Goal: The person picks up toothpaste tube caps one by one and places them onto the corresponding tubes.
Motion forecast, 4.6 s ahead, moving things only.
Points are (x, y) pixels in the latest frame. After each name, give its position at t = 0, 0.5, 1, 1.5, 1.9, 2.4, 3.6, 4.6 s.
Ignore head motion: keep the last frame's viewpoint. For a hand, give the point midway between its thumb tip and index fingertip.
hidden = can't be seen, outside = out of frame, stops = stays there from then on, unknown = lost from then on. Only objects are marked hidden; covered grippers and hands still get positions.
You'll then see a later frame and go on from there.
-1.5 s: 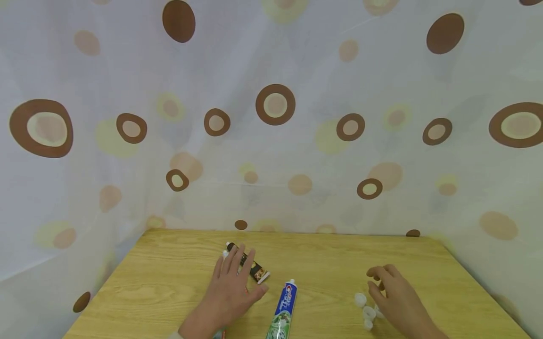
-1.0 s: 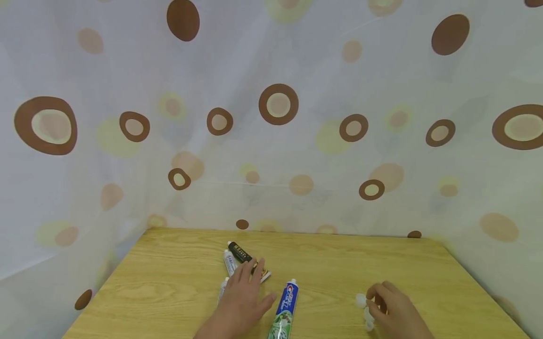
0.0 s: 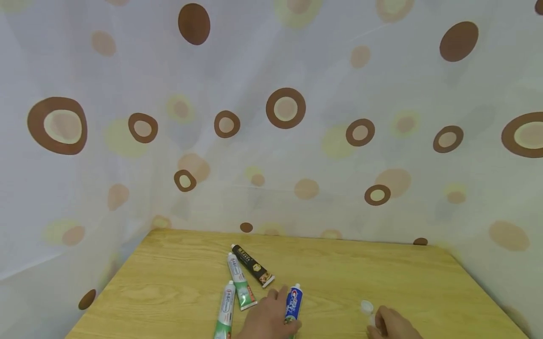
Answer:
blue and green Crest toothpaste tube: (289, 318) (292, 320) (286, 320) (280, 318) (278, 316) (277, 308) (283, 297) (286, 300)
small white toothpaste cap: (373, 326) (371, 322) (372, 321) (358, 310) (346, 301) (345, 296) (340, 298) (333, 297)
left hand: (299, 300) (300, 311) (293, 314) (293, 313) (288, 313) (291, 304) (300, 295) (301, 301)

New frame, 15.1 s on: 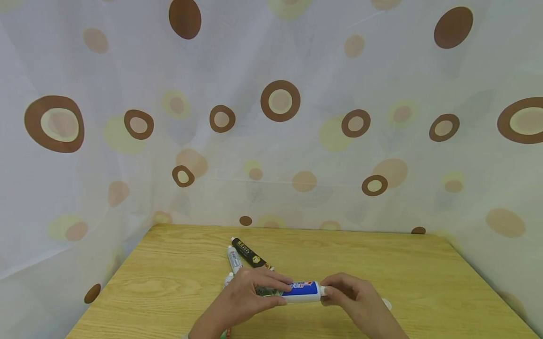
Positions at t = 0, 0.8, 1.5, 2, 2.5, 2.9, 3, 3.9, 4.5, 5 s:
blue and green Crest toothpaste tube: (280, 293) (280, 292) (280, 291) (281, 294) (282, 295) (283, 296) (283, 295) (285, 297) (282, 300) (280, 305)
small white toothpaste cap: (324, 291) (325, 290) (325, 289) (325, 292) (325, 295) (325, 294) (326, 294) (327, 298) (325, 298) (322, 304)
right hand: (325, 282) (324, 281) (327, 281) (326, 283) (326, 285) (327, 286) (326, 285) (331, 290) (355, 277) (364, 276)

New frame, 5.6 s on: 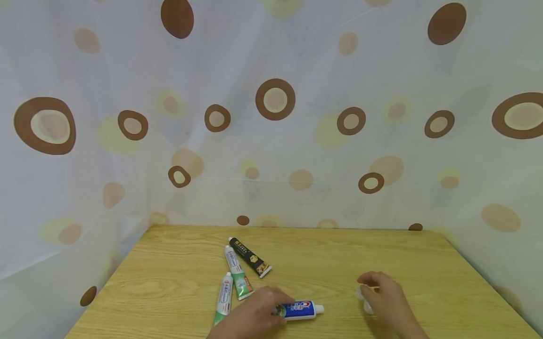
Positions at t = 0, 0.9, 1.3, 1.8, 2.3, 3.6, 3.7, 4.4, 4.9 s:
white and green toothpaste tube: (223, 305) (223, 305) (223, 305) (223, 305) (222, 308) (221, 300) (223, 297) (230, 284) (238, 280)
left hand: (298, 307) (297, 306) (278, 286) (254, 270) (242, 275) (235, 278) (236, 275) (253, 270) (266, 268)

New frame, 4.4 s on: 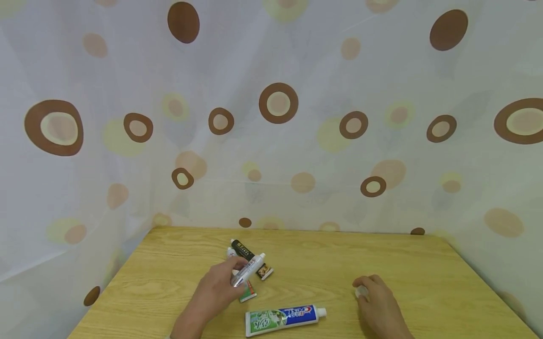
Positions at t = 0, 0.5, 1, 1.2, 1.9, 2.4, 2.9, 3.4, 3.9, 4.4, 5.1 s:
white and green toothpaste tube: (234, 282) (243, 279) (248, 276) (253, 275) (263, 276) (265, 282) (267, 279) (262, 280) (267, 253) (271, 248) (263, 254)
wide white toothpaste cap: (361, 292) (358, 290) (352, 285) (347, 283) (331, 277) (319, 275) (314, 278) (311, 281) stops
left hand: (255, 271) (268, 270) (272, 267) (273, 266) (278, 274) (281, 280) stops
right hand: (359, 288) (355, 285) (350, 279) (346, 275) (329, 270) (318, 268) stops

